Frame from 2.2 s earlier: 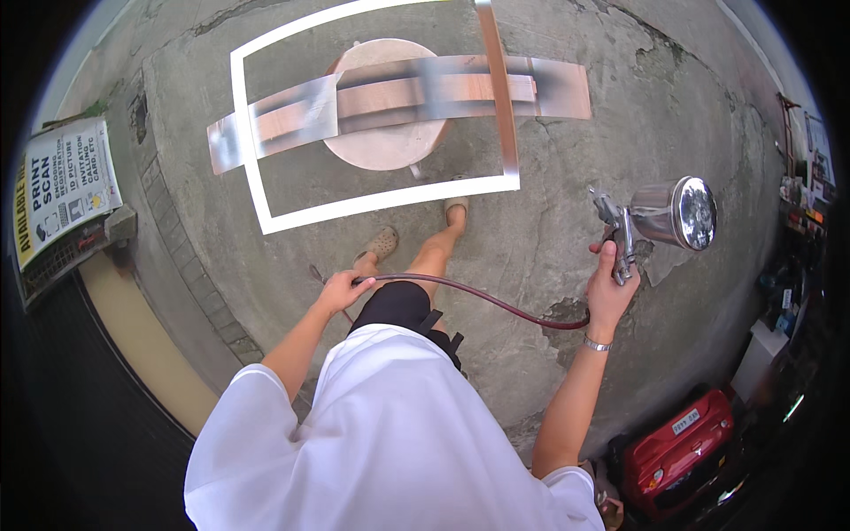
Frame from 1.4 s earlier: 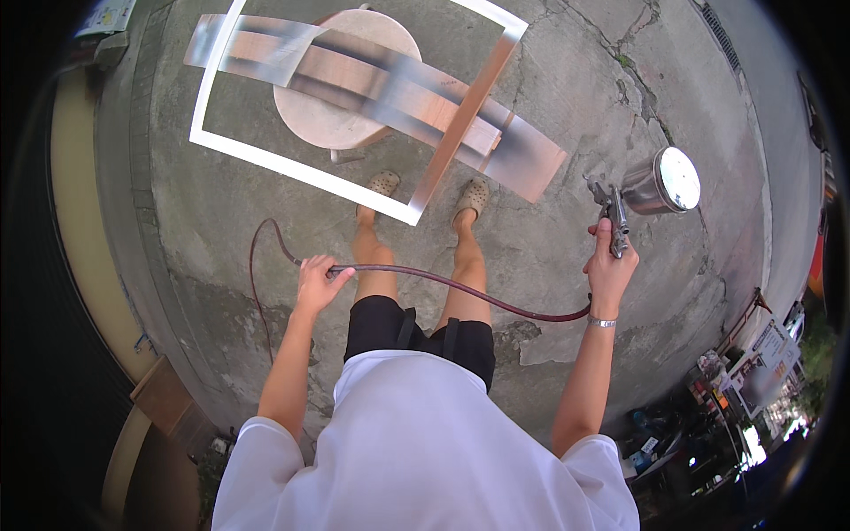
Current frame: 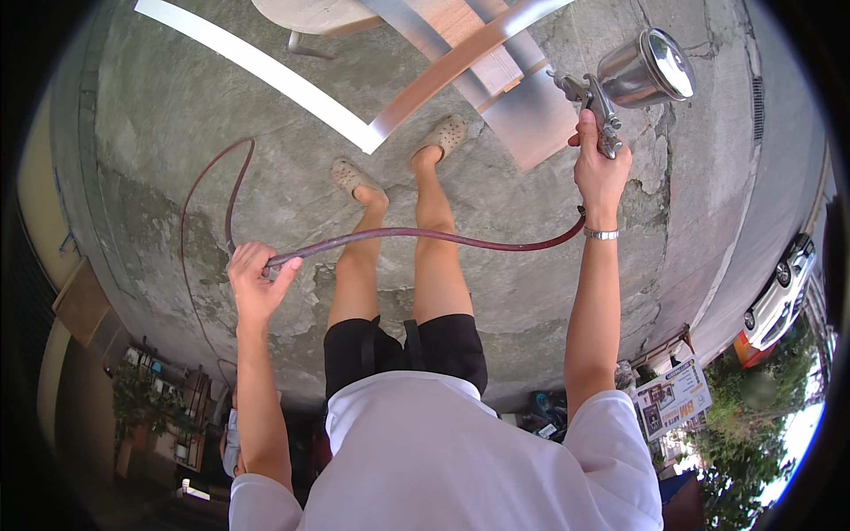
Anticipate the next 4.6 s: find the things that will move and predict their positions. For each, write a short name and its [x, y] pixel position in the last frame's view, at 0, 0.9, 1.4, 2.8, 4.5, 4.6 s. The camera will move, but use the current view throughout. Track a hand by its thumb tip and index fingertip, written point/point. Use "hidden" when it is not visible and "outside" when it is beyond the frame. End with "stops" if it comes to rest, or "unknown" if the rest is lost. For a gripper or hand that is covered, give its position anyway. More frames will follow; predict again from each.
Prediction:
metal spray gun with paint cup: [619, 90] [431, 205] [561, 151] [658, 37] [504, 119] [490, 126]
long red air hose: [316, 248] [271, 297] [275, 297] [339, 259] [281, 304] [278, 306]
left hand: [300, 259]/[273, 265] [259, 307]/[235, 308] [267, 310]/[245, 314] [321, 277]/[297, 283] [244, 282]/[241, 299] [240, 282]/[237, 299]
right hand: [581, 111]/[578, 124] [405, 250]/[419, 255] [508, 167]/[513, 174] [626, 47]/[621, 63] [483, 157]/[495, 166] [464, 170]/[479, 178]

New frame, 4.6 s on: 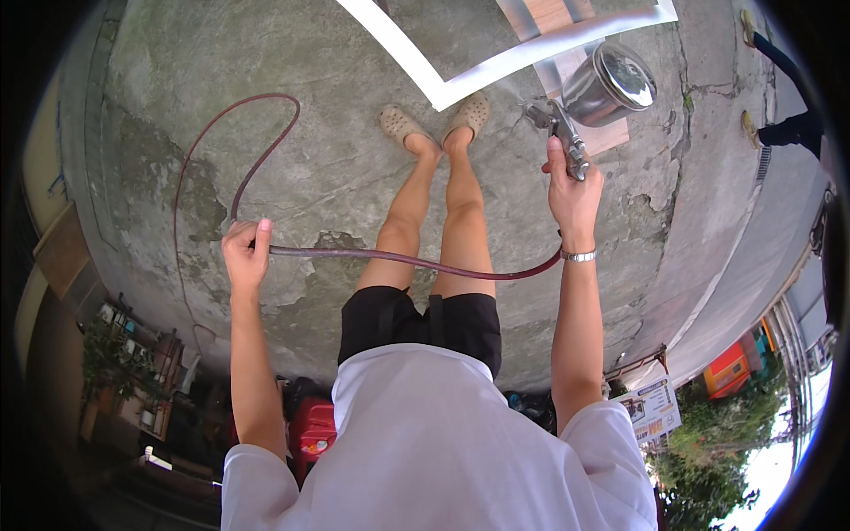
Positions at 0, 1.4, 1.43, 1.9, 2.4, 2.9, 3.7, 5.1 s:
metal spray gun with paint cup: [583, 105] [734, 52] [740, 56] [708, 69] [752, 71] [668, 83] [532, 119] [729, 89]
long red air hose: [308, 252] [408, 194] [409, 192] [395, 208] [404, 189] [349, 229] [330, 253] [398, 211]
left hand: [268, 219]/[259, 240] [368, 179]/[336, 206] [369, 178]/[337, 205] [351, 167]/[326, 196] [357, 175]/[335, 207] [302, 195]/[285, 224] [285, 212]/[272, 239] [352, 188]/[329, 217]
right hand: [556, 138]/[558, 150] [711, 51]/[700, 68] [715, 52]/[703, 69] [688, 82]/[675, 93] [724, 64]/[712, 77] [636, 97]/[630, 111] [509, 168]/[520, 178] [704, 88]/[688, 99]

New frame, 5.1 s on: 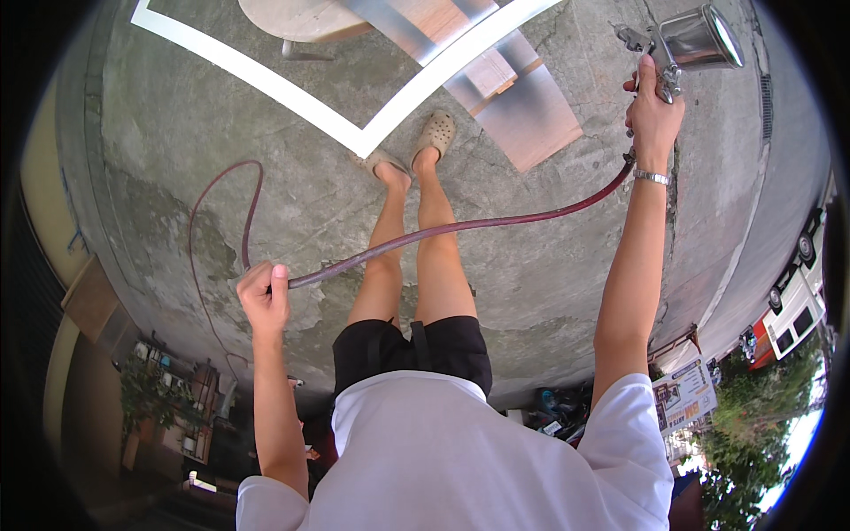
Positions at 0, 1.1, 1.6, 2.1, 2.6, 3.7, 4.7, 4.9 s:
metal spray gun with paint cup: [677, 49] [453, 184] [572, 130] [449, 185] [548, 109] [673, 49] [711, 47] [661, 58]
long red air hose: [324, 272] [299, 310] [292, 300] [290, 308] [295, 296] [324, 253] [315, 242] [313, 255]
left hand: [280, 262]/[270, 286] [262, 279]/[253, 300] [254, 280]/[247, 301] [252, 276]/[244, 297] [255, 272]/[247, 294] [271, 235]/[260, 267] [265, 234]/[257, 264] [259, 232]/[252, 264]
right hand: [642, 58]/[630, 77] [431, 238]/[448, 240] [520, 154]/[524, 161] [427, 233]/[442, 237] [510, 145]/[518, 155] [637, 62]/[629, 74] [669, 39]/[656, 55] [621, 75]/[615, 92]

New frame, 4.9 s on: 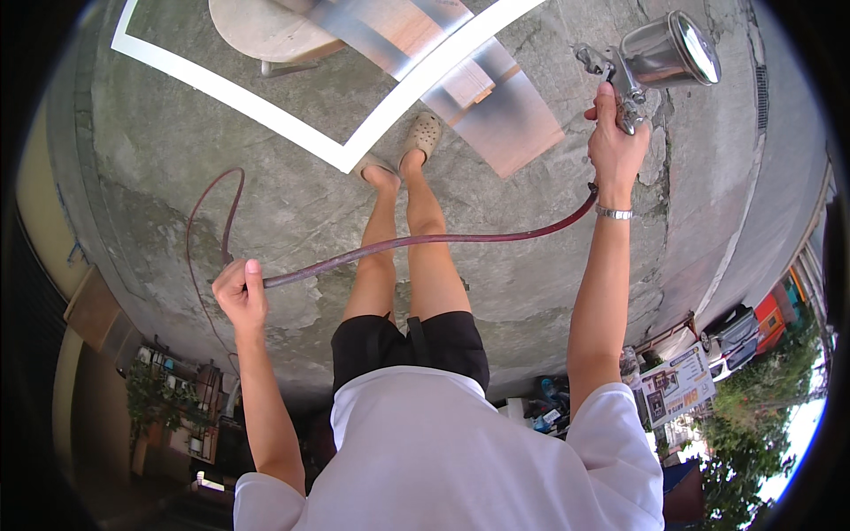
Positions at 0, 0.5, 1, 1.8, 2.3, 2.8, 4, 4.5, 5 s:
metal spray gun with paint cup: [643, 65] [651, 41] [624, 47] [397, 212] [553, 101] [659, 44] [769, 446] hidden hidden
long red air hose: [301, 273] [309, 272] [297, 288] [283, 323] [290, 310] [327, 300] [368, 319] [516, 289] [571, 246]
left hand: [251, 257]/[247, 285] [259, 258]/[250, 285] [250, 274]/[246, 299] [244, 297]/[240, 316] [255, 298]/[249, 318] [297, 299]/[284, 317] [345, 326]/[343, 323] [512, 289]/[513, 285] [565, 255]/[555, 254]
right hand: [599, 85]/[593, 101] [610, 55]/[609, 72] [584, 71]/[581, 94] [393, 259]/[412, 258] [510, 132]/[519, 137] [619, 49]/[610, 67] [754, 440]/[763, 406] [808, 381]/[809, 352] unknown

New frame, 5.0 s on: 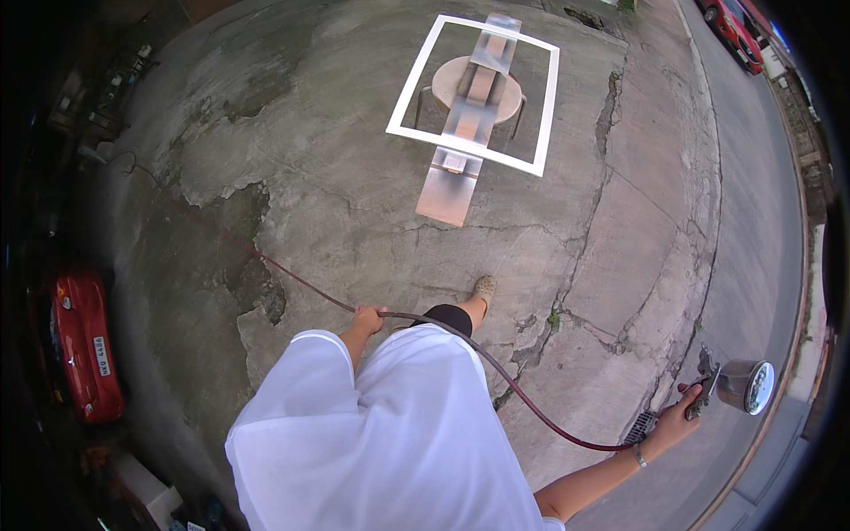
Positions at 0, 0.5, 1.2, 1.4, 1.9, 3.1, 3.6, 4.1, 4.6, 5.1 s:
metal spray gun with paint cup: [722, 384] [745, 359] [761, 197] [757, 176] [748, 163] [590, 61] [477, 8] outside outside [527, 3]
long red air hose: [394, 315] [449, 291] [485, 334] [512, 333] [525, 323] [362, 340] [317, 309] [266, 193] [263, 59] [323, 14]
left hand: [386, 310]/[378, 314] [433, 281]/[422, 285] [472, 336]/[463, 342] [505, 339]/[498, 345] [530, 325]/[525, 331] [360, 355]/[359, 357] [317, 327]/[325, 335] [256, 198]/[254, 205] [254, 49]/[242, 61] [320, 3]/[304, 5]
right hand: [698, 382]/[682, 387] [725, 357]/[708, 366] [747, 205]/[739, 212] [744, 185]/[736, 195] [738, 171]/[729, 184] [574, 81]/[573, 102] [457, 20]/[463, 41] outside/[460, 16] outside [508, 4]/[503, 21]

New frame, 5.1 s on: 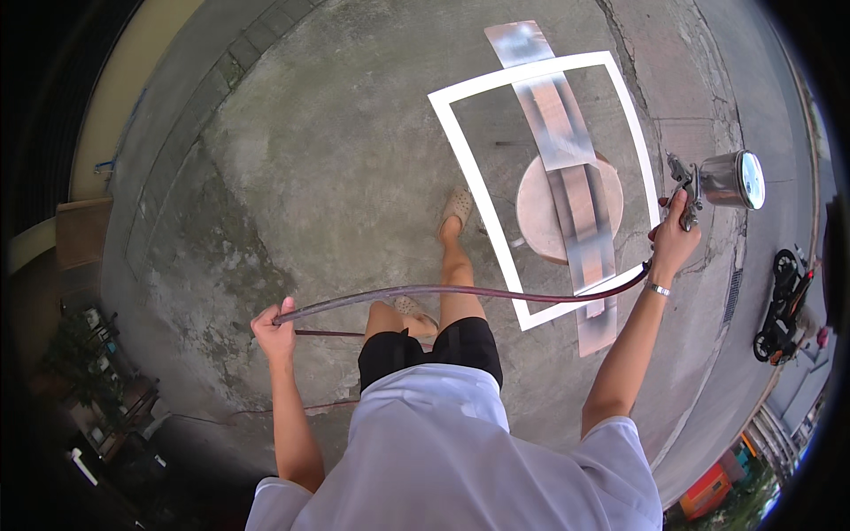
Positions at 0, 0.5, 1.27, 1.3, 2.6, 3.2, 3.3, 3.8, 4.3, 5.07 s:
metal spray gun with paint cup: [708, 185] [552, 121] [618, 93] [622, 93] [505, 98] [692, 105] [697, 144] [682, 414] [655, 482] [717, 461]
long red air hose: [320, 307] [286, 263] [333, 215] [338, 213] [287, 240] [356, 232] [363, 244] [386, 343] [419, 365] [548, 388]
left hand: [288, 295]/[275, 323] [237, 234]/[226, 269] [292, 184]/[265, 210] [298, 182]/[270, 208] [235, 206]/[227, 241] [329, 252]/[315, 271] [327, 265]/[317, 286] [362, 359]/[358, 362] [411, 356]/[398, 352] [543, 391]/[529, 391]
right hand: [680, 187]/[662, 203] [528, 141]/[531, 154] [595, 102]/[593, 114] [601, 99]/[599, 112] [490, 122]/[498, 134] [667, 103]/[658, 111] [675, 143]/[663, 148] [659, 415]/[646, 408] [643, 482]/[632, 475] [707, 461]/[702, 454]

